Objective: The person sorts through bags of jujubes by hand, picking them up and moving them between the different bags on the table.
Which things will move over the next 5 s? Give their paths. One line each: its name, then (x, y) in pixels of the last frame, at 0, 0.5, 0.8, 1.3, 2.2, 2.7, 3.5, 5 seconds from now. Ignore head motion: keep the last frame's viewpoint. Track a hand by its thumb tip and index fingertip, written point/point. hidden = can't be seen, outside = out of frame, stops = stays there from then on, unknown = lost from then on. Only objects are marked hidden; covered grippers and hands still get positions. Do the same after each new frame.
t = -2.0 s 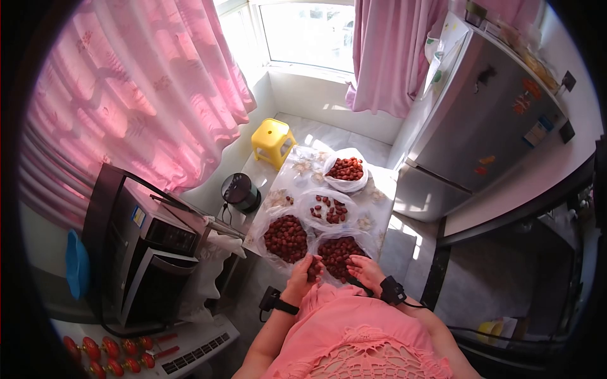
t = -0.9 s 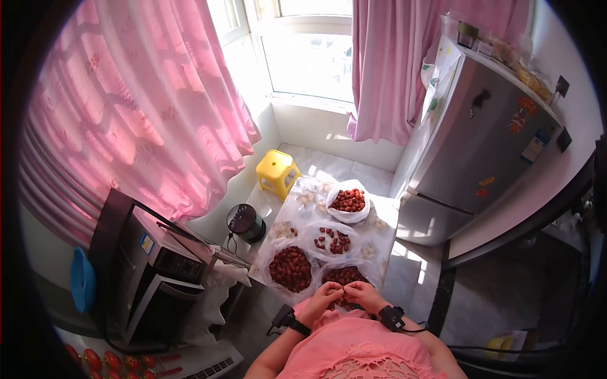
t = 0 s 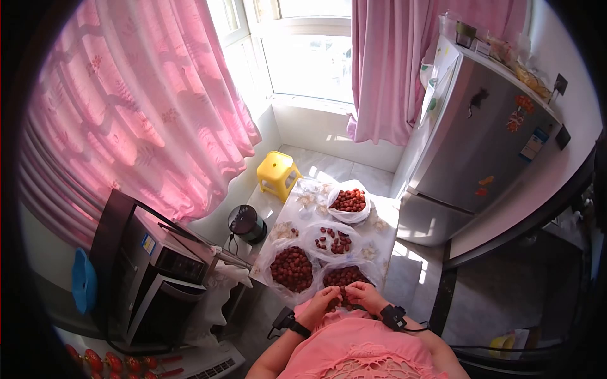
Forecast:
handful of red jujubes: (332, 304) (331, 303) hidden hidden (344, 296) (341, 298) (334, 288) hidden
left hand: (337, 290)/(341, 295) (340, 292)/(341, 290) (327, 288)/(327, 287) (334, 281)/(336, 282) (345, 285)/(349, 283) (345, 287)/(347, 288) (333, 277)/(338, 277) (338, 290)/(341, 292)
right hand: (349, 288)/(347, 290) (349, 288)/(347, 293) (357, 286)/(355, 287) (359, 287)/(357, 288) (356, 286)/(351, 289) (354, 288)/(353, 289) (361, 287)/(360, 288) (355, 293)/(353, 291)

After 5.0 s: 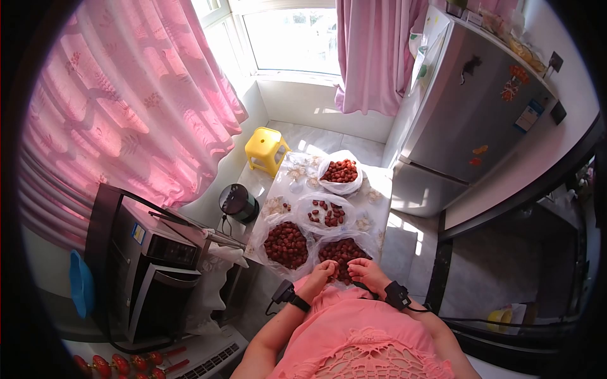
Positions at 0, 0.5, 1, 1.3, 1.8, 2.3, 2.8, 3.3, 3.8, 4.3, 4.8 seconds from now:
handful of red jujubes: hidden hidden hidden (334, 272) (341, 273) (323, 267) (308, 262) (294, 257) hidden hidden hidden
left hand: (335, 263)/(338, 266) (329, 264)/(330, 264) (327, 254)/(332, 256) (334, 261)/(341, 258) (343, 270)/(343, 267) (345, 272)/(345, 267) (317, 264)/(320, 266) (290, 244)/(296, 249) (343, 265)/(344, 259) stops

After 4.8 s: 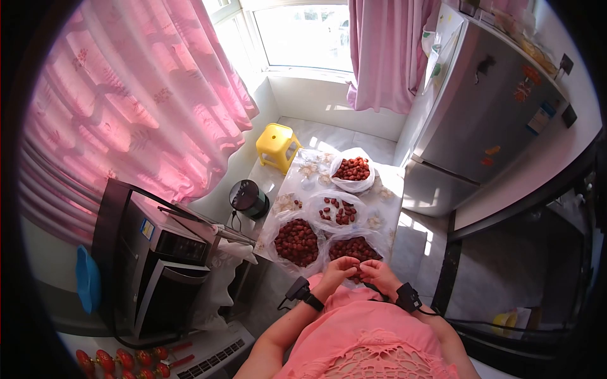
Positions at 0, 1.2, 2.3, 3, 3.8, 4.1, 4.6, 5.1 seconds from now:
handful of red jujubes: hidden hidden hidden hidden hidden hidden (349, 213) (336, 214)
left hand: (356, 269)/(357, 262) (356, 270)/(356, 268) (297, 246)/(294, 245) (314, 240)/(313, 238) (345, 216)/(341, 203) (354, 218)/(350, 208) (348, 214)/(349, 209) (341, 204)/(340, 205)
right hand: (363, 266)/(361, 266) (362, 270)/(361, 268) (370, 268)/(369, 266) (370, 269)/(368, 268) (368, 292)/(367, 292) (365, 298)/(364, 298) (367, 289)/(365, 289) (365, 282)/(363, 282)

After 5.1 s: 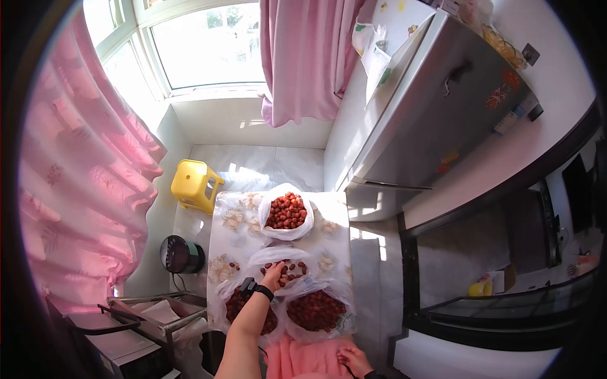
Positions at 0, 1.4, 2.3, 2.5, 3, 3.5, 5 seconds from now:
handful of red jujubes: (282, 276) (318, 370) (310, 360) (313, 369) hidden hidden (324, 367)
left hand: (284, 263)/(283, 264) (320, 360)/(328, 363) (300, 348)/(306, 349) (313, 356)/(317, 354) (327, 363)/(329, 360) (320, 360)/(325, 359) (325, 365)/(322, 359)
right hand: (344, 351)/(342, 350) (327, 362)/(319, 360) (332, 354)/(327, 358) (334, 349)/(328, 350) (332, 356)/(328, 353) (336, 347)/(333, 341) (330, 359)/(326, 356)

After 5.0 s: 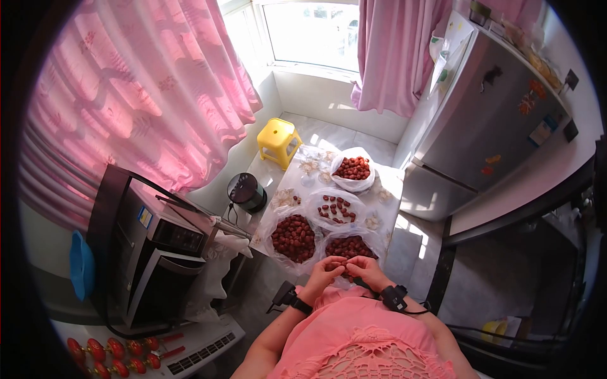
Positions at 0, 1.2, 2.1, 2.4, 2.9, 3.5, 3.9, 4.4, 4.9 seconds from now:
left hand: (344, 267)/(344, 262) (344, 256)/(347, 256) (350, 266)/(353, 266) (351, 266)/(352, 261) (350, 267)/(350, 264) (343, 253)/(343, 251) (353, 263)/(354, 257) (351, 272)/(352, 263) (352, 268)/(355, 265)
right hand: (350, 266)/(347, 265) (359, 265)/(357, 265) (354, 269)/(357, 263) (356, 265)/(356, 261) (353, 269)/(353, 264) (367, 262)/(366, 261) (364, 265)/(362, 263) (358, 268)/(356, 267) (358, 271)/(356, 270)

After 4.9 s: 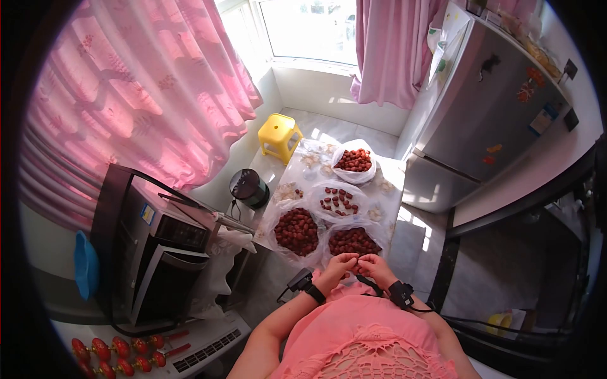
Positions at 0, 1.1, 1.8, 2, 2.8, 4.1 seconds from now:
left hand: (355, 259)/(358, 256) (356, 273)/(357, 262) (352, 266)/(354, 262) (343, 261)/(349, 262) (333, 248)/(350, 255) (345, 261)/(348, 262)
right hand: (361, 261)/(359, 261) (357, 267)/(357, 266) (358, 260)/(357, 263) (359, 260)/(358, 262) (368, 251)/(361, 259) (360, 264)/(359, 259)

